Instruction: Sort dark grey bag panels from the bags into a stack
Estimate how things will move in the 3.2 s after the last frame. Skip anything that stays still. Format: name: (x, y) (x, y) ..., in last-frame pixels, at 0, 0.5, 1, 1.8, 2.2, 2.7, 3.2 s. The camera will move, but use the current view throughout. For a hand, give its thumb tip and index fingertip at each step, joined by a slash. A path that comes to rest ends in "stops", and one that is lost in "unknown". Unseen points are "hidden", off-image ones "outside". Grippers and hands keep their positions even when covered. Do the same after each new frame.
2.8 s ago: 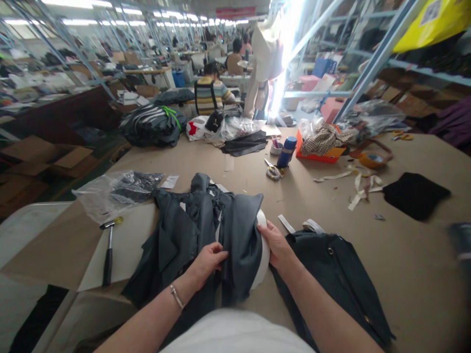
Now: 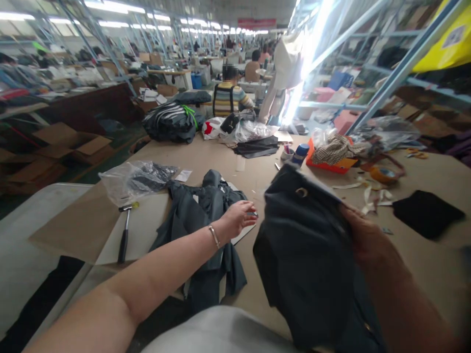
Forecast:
dark grey bag panel: (305, 255) (307, 249) (306, 272) stops
dark grey bag panel: hidden hidden hidden (223, 240) (212, 247) (204, 252) (201, 254)
left hand: (255, 206)/(253, 206) (214, 222)/(212, 227) (169, 215)/(156, 214) (213, 219)/(207, 213) (216, 210)/(219, 202) (207, 221)/(210, 224) (206, 213)/(206, 218)
right hand: (327, 210)/(315, 209) (336, 231)/(331, 229) (269, 227)/(272, 225) (258, 219)/(257, 219) (231, 224)/(232, 225) (219, 223)/(220, 217) (207, 232)/(206, 238)

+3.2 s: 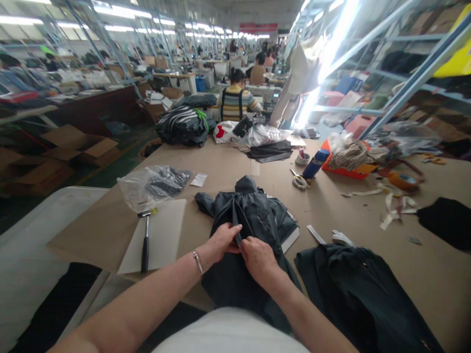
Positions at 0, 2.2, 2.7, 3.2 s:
dark grey bag panel: (241, 270) hidden (309, 319) hidden
left hand: (242, 225)/(241, 230) (265, 225)/(257, 219) (288, 204)/(283, 201) (265, 275)/(261, 262)
right hand: (244, 245)/(243, 252) (277, 242)/(273, 238) (322, 227)/(314, 224) unknown

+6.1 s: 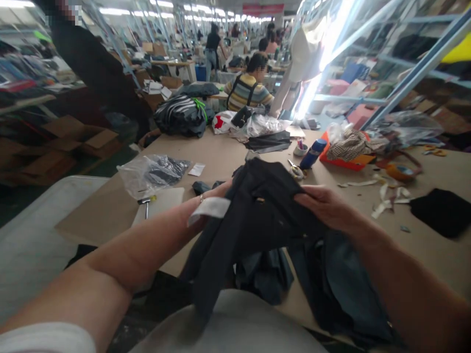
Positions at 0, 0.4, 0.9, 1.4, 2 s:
dark grey bag panel: (254, 216) (352, 271) stops
dark grey bag panel: hidden (256, 236) (257, 245) (263, 245) (260, 250)

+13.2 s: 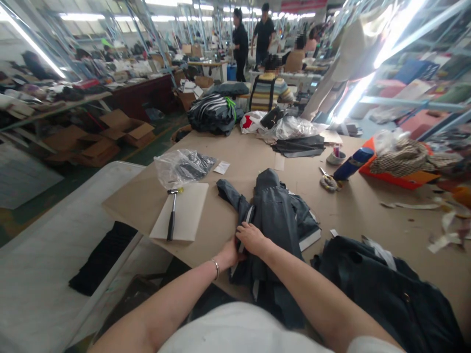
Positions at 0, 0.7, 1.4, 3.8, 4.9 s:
dark grey bag panel: (249, 250) (242, 247) (264, 264) hidden (377, 311)
right hand: (242, 241)/(240, 241) (242, 235)/(242, 237) (270, 252)/(258, 246) unknown

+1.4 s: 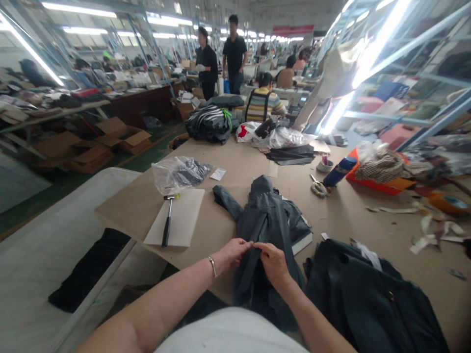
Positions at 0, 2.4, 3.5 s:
dark grey bag panel: (258, 265) hidden (359, 304)

